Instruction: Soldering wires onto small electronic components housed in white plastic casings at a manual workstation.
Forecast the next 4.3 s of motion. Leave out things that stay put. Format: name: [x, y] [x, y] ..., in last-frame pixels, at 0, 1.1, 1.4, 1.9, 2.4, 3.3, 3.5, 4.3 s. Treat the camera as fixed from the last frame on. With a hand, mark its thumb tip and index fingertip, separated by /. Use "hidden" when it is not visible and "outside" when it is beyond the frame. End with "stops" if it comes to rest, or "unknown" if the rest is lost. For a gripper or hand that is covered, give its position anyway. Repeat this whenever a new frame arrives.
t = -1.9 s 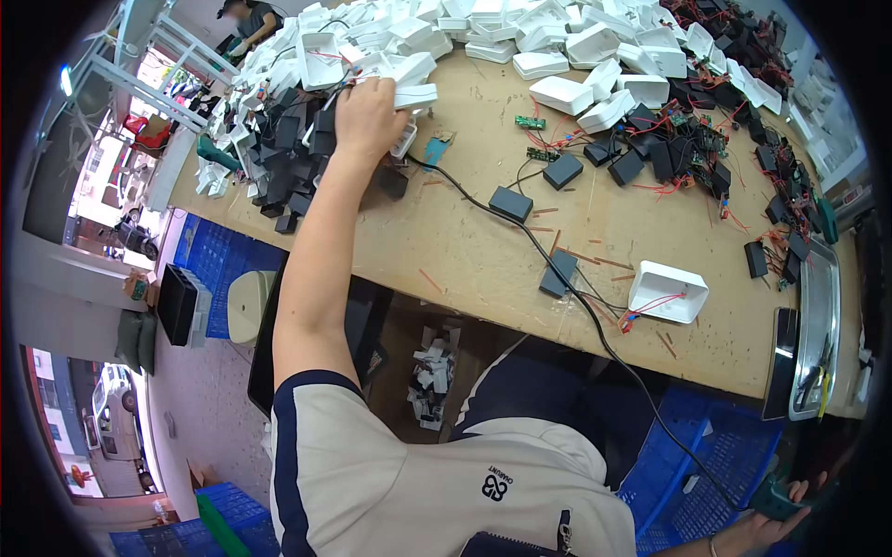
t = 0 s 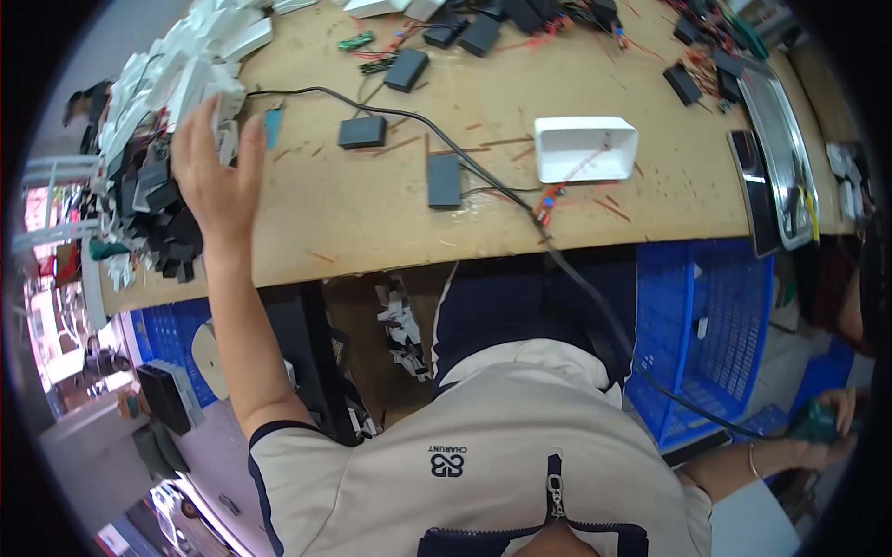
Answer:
green soldering gun: hidden [731, 213] [699, 185] [694, 177] [695, 180] [720, 303] [730, 311] [733, 301]
white plastic casing: [585, 149] [585, 149] [585, 149] [595, 149] [596, 148] [600, 143] [604, 144] [592, 135]
black battery with wired circuit board: [445, 181] [447, 184] [481, 179] [467, 182] stops
left hand: [263, 117]/[227, 91] [588, 197]/[605, 184] [607, 203]/[613, 191] [587, 175]/[595, 166] [592, 156]/[593, 149] [592, 142]/[594, 140] [587, 148]/[593, 140] [590, 162]/[592, 164]

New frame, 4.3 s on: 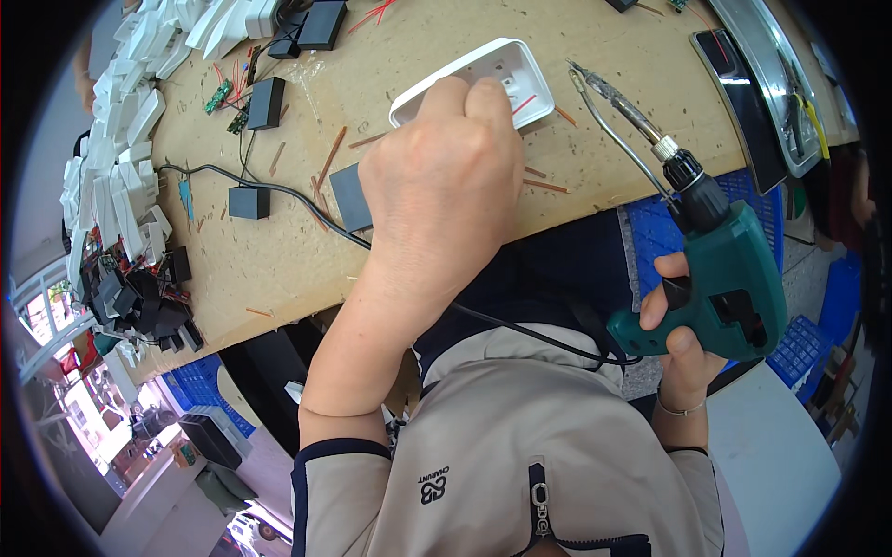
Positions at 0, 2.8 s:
green soldering gun: [728, 276] [690, 236]
left hand: [483, 127]/[479, 134] [491, 101]/[482, 98]
right hand: [681, 330]/[686, 247] [634, 296]/[649, 227]

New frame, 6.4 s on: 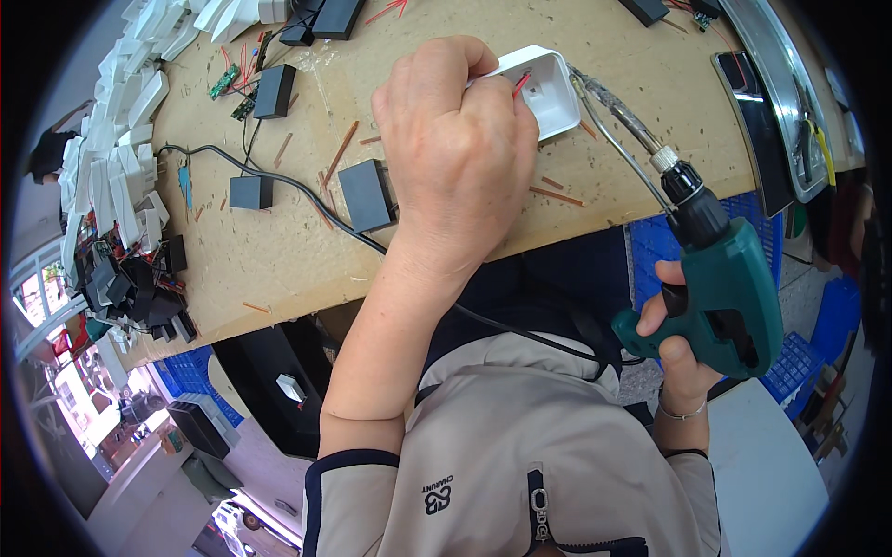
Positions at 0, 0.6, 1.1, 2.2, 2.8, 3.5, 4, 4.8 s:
green soldering gun: [725, 290] [721, 164] [678, 127] [716, 293] [708, 273] [707, 267] [708, 268] [713, 273]
left hand: [510, 103]/[503, 101] [523, 134]/[524, 110] [520, 163]/[537, 134] [502, 105]/[501, 96] [499, 109]/[500, 96] [519, 117]/[520, 102] stops
right hand: [668, 340]/[678, 256] [737, 247]/[673, 127] [691, 174]/[609, 109] [668, 347]/[677, 266] [656, 332]/[670, 255] [653, 327]/[673, 256] [651, 331]/[671, 266] [658, 334]/[687, 249]

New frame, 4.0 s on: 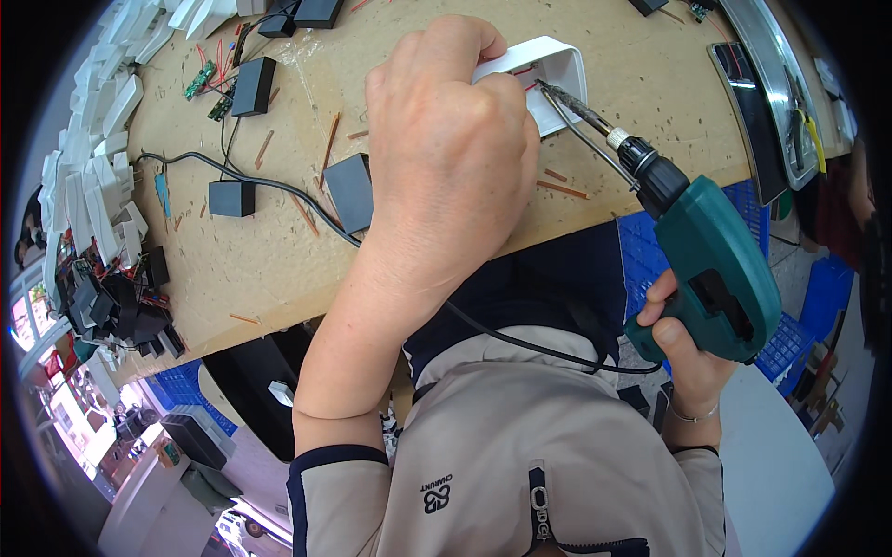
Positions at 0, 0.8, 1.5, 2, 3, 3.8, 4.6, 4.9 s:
green soldering gun: [712, 259] [717, 264] [735, 289] [763, 284] [817, 243] [790, 247] [781, 254] [783, 264]
white plastic casing: [519, 89] [519, 88] [517, 88] [503, 87] [221, 398] hidden hidden hidden
black battery with wired circuit board: [350, 192] [350, 193] [350, 196] [329, 200] [271, 399] hidden hidden hidden
white plastic casing: hidden hidden hidden hidden [197, 25] [214, 11] [483, 110] [459, 116]
left hand: [526, 106]/[527, 91] [525, 103]/[524, 92] [525, 103]/[520, 91] [510, 132]/[491, 38] [219, 412]/[212, 396] [180, 24]/outside [467, 104]/[454, 64] [311, 34]/[302, 11]
right hand: [659, 324]/[673, 256] [667, 327]/[689, 239] [689, 352]/[704, 256] [718, 342]/[735, 248] [784, 276]/[776, 188] [750, 302]/[760, 201] [741, 304]/[754, 212] [742, 318]/[752, 223]

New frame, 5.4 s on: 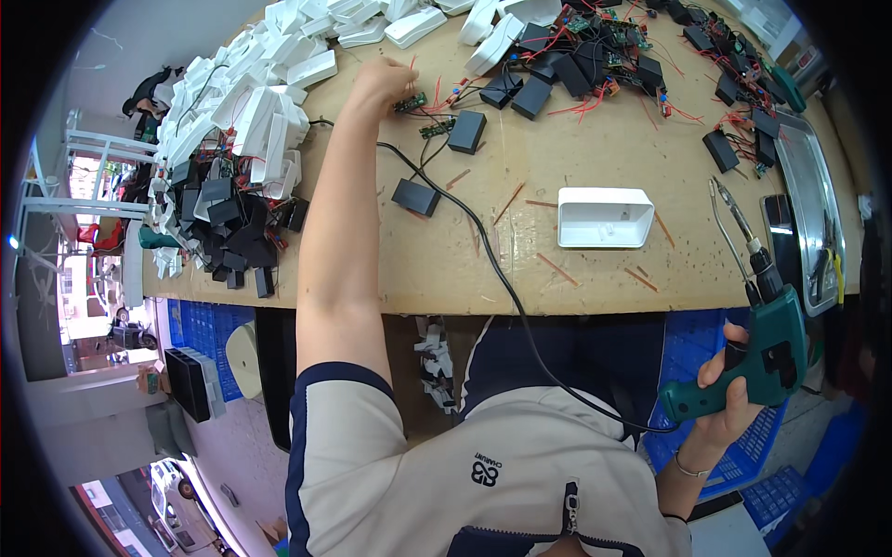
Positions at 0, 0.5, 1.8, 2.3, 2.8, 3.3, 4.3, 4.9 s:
green soldering gun: [774, 345] [775, 338] [703, 269] [711, 235] [746, 340] [706, 375] [705, 355] [706, 354]
black battery with wired circuit board: [467, 131] [395, 58] [480, 258] [471, 244] [472, 258] stops
left hand: [411, 74]/[404, 79] [274, 24]/[281, 4] [613, 276]/[624, 260] [602, 240]/[611, 230] [600, 226]/[600, 219] [603, 215]/[602, 209] [617, 224]/[614, 215] [615, 225]/[615, 217]
right hand: [741, 379]/[758, 321] [744, 378]/[757, 315] [703, 307]/[673, 256] [715, 264]/[680, 214] [713, 383]/[720, 317] [662, 404]/[681, 360] [655, 391]/[676, 355] [658, 389]/[686, 342]

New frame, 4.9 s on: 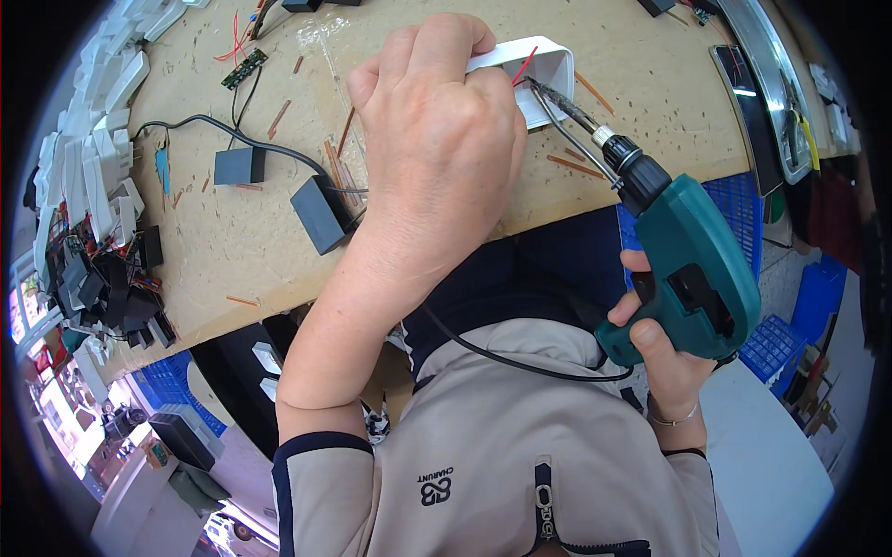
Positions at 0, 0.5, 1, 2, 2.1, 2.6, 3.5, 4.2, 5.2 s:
green soldering gun: [694, 258] [694, 261] [699, 271] [679, 117] [680, 117] [760, 243] [698, 246] [701, 248] [702, 257]
white plastic casing: [511, 86] [511, 86] [510, 86] [493, 80] [493, 80] [508, 88] stops
left hand: [512, 99]/[507, 88] [510, 96]/[505, 86] [507, 95]/[500, 88] [499, 158]/[528, 132] [501, 157]/[530, 133] [499, 96]/[499, 85] [490, 88]/[490, 76] [493, 91]/[493, 79] [492, 102]/[492, 92]
right hand: [639, 322]/[660, 240] [639, 327]/[665, 238] [646, 335]/[671, 245] [709, 166]/[618, 93] [708, 165]/[618, 93] [723, 326]/[689, 208] [655, 300]/[661, 221] [646, 303]/[661, 230] [641, 314]/[656, 244]

